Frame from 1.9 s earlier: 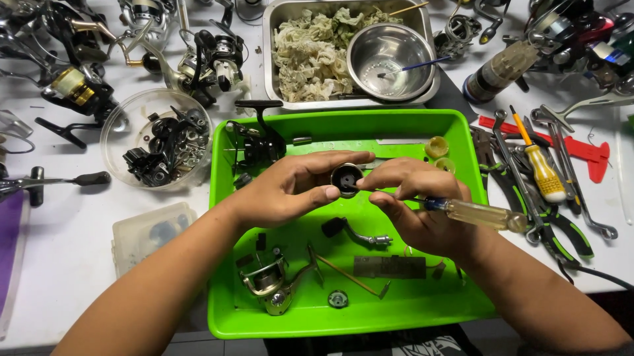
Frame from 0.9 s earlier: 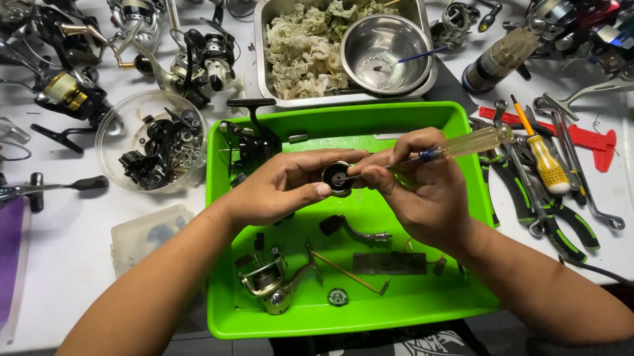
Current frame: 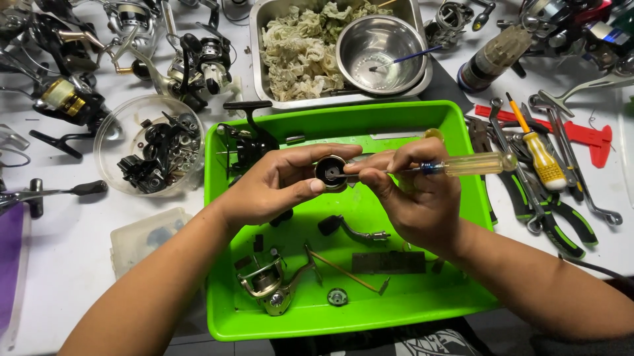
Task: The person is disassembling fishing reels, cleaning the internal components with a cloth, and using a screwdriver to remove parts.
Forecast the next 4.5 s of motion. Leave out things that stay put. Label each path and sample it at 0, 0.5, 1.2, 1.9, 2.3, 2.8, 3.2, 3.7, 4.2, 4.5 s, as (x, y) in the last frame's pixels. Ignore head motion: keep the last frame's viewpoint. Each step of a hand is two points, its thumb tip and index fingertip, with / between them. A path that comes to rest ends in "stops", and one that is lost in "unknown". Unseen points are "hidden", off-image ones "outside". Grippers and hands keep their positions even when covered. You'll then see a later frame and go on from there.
black reel spool with metal rim: (332, 171) (335, 170) (332, 165) (325, 167) (324, 171) (322, 166) (325, 163) (328, 163) (325, 160) (314, 162)
screwdriver with clear amber handle: (438, 167) (436, 179) (429, 196) (425, 202) (423, 220) (460, 174) (448, 177) (440, 180) (496, 108) (387, 188)
left hand: (324, 186)/(354, 152) (330, 186)/(348, 149) (331, 189)/(338, 147) (335, 183)/(331, 150) (336, 184)/(328, 159) (340, 182)/(330, 146) (341, 182)/(333, 140) (337, 182)/(340, 140) (325, 172)/(342, 144) (316, 161)/(335, 153)
right hand: (366, 175)/(396, 171) (367, 180)/(398, 175) (364, 187)/(386, 184) (362, 192)/(384, 190) (357, 198)/(380, 197) (381, 168)/(408, 172) (372, 171)/(401, 170) (373, 171)/(398, 166) (419, 143)/(432, 124) (398, 221)/(395, 204)

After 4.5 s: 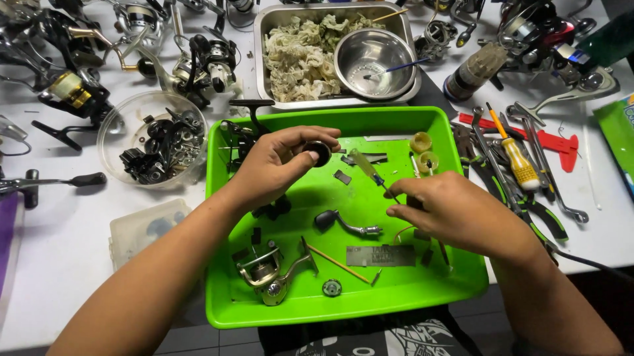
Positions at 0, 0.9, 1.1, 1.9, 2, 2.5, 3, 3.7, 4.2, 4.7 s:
black reel spool with metal rim: (317, 153) (312, 159) (313, 156) (351, 145) (356, 147) (371, 180) (368, 185) stops
screwdriver with clear amber handle: (381, 184) (373, 225) stops
silver spinning reel body: (267, 274) (267, 274) (267, 274) (267, 274) (267, 274) (267, 274) (267, 274) (267, 277) (268, 265) (327, 129)
left hand: (317, 154)/(335, 147) (315, 157)/(334, 145) (313, 155)/(330, 142) (315, 150)/(325, 112) (321, 153)/(327, 118) (319, 155)/(335, 130) (325, 172)/(347, 140) (305, 142)/(324, 136) (304, 137)/(320, 125) (298, 152)/(324, 111)
right hand: (391, 213)/(389, 199) (382, 160)/(359, 146) (351, 166)/(327, 136) (343, 167)/(345, 128) (351, 168)/(350, 135) (377, 198)/(366, 169) (387, 142)/(378, 97) (282, 255)/(282, 252) (280, 264)/(281, 264) (343, 136)/(345, 129)

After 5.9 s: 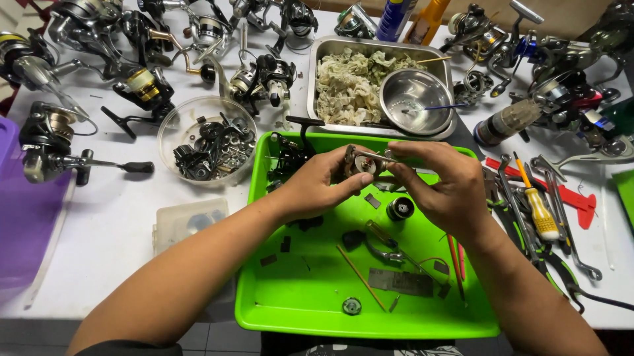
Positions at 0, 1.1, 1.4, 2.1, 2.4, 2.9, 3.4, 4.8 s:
black reel spool with metal rim: (400, 209) (403, 207) (429, 186) (452, 162) (453, 175) (450, 223) (435, 239) (327, 278)
silver spinning reel body: (363, 166) (358, 162) (359, 167) (357, 170) (353, 161) (350, 154) (350, 155) (360, 181)
small dark red washer: hidden (357, 158) (361, 164) (358, 167) (354, 157) (349, 147) (348, 148) hidden
left hand: (370, 176)/(377, 152) (363, 185)/(367, 147) (367, 197)/(369, 152) (364, 185)/(369, 160) (357, 168)/(365, 148) (346, 158)/(354, 145) (346, 156)/(355, 146) (373, 201)/(374, 174)
right hand: (392, 166)/(387, 155) (408, 221)/(403, 190) (425, 197)/(423, 170) (476, 156)/(452, 146) (481, 169)/(457, 148) (464, 222)/(438, 207) (446, 233)/(425, 225) (411, 182)/(416, 164)

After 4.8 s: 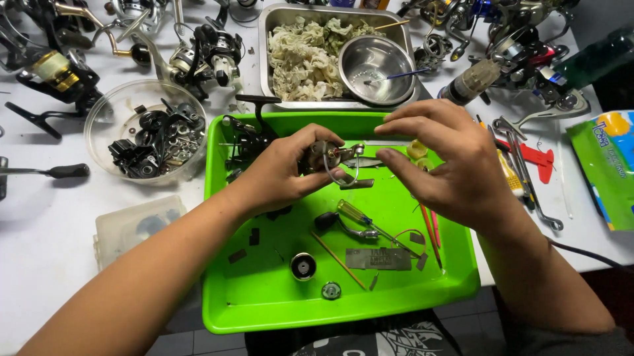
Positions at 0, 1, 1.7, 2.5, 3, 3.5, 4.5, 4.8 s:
silver spinning reel body: (325, 158) (326, 162) (312, 139) (308, 132) (286, 120) (310, 149) (311, 159) (312, 158)
steel ring wrench: (485, 164) (485, 164) (485, 164) (485, 164) (485, 164) (485, 164) (536, 135) (529, 130)
left hand: (342, 178)/(340, 149) (337, 177)/(335, 149) (334, 154)/(330, 116) (331, 146)/(326, 108) (311, 128)/(297, 94) (332, 164)/(330, 124) (336, 170)/(336, 138) (336, 172)/(336, 138)
right hand: (378, 153)/(382, 132) (385, 165)/(398, 157) (382, 183)/(383, 171) (418, 187)/(411, 157) (573, 126)/(596, 103) (503, 176)/(501, 165) (529, 157)/(519, 142) (523, 143)/(507, 121)

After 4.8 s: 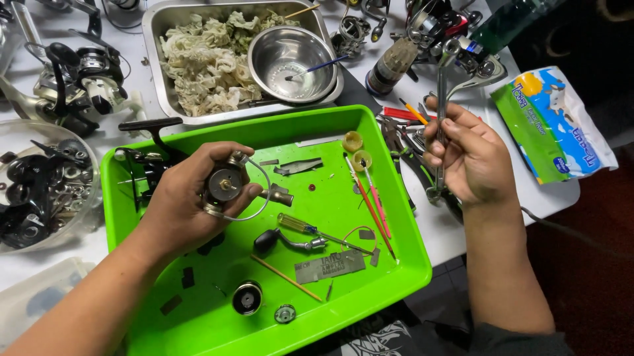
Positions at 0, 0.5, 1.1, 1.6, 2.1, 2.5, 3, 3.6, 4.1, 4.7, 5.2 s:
silver spinning reel body: (226, 184) (223, 179) (224, 164) (221, 158) (235, 164) (246, 177) (247, 189) (238, 191) (237, 195) (222, 165) (229, 179)
steel ring wrench: (441, 119) (426, 97) (399, 106) (368, 104) (348, 97) (302, 168) (297, 169) (285, 178) (284, 185) (260, 181) (430, 98)
left hand: (259, 193)/(250, 156) (255, 190)/(228, 144) (243, 179)/(229, 141) (241, 177)/(232, 135) (249, 184)/(251, 145) (257, 198)/(262, 158) (258, 209)/(270, 175) (270, 204)/(265, 180) (268, 206)/(262, 185) (246, 168)/(238, 152) (257, 186)/(251, 170)
right hand: (445, 124)/(428, 103) (434, 103)/(411, 83) (394, 105)/(390, 81) (360, 94)/(358, 74) (370, 108)/(359, 95) (314, 170)/(313, 156) (295, 178)/(297, 166) (282, 182)/(275, 170) (286, 188)/(270, 174) (282, 188)/(250, 151) (437, 109)/(430, 85)

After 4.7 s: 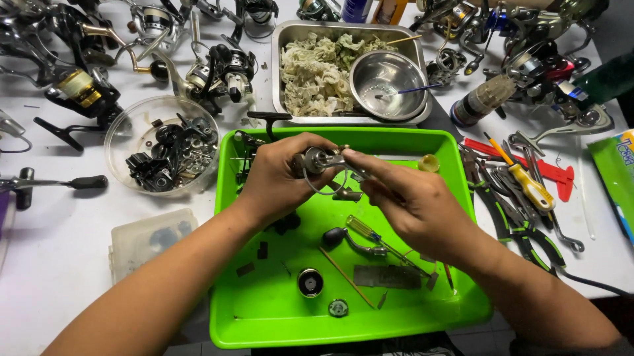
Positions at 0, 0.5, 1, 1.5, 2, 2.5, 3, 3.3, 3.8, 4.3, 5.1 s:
silver spinning reel body: (317, 161) (322, 174) (326, 174) (335, 183) stops
steel ring wrench: (371, 176) (525, 136) (511, 171) (503, 176) (491, 186) stops
left hand: (337, 168)/(333, 153) (343, 185)/(342, 170) (345, 191)/(339, 169) (351, 202)/(347, 173) (347, 205)/(343, 176) (347, 205)/(344, 177) (347, 204)/(342, 177) (348, 202)/(341, 177) (348, 202)/(340, 177) (348, 199)/(344, 169) (348, 200)/(344, 172)
right hand: (367, 191)/(349, 153) (527, 149)/(522, 125) (509, 182)/(493, 157) (418, 171)/(423, 157) (347, 182)/(353, 175) (348, 184)/(350, 175) (347, 182)/(350, 174) stops

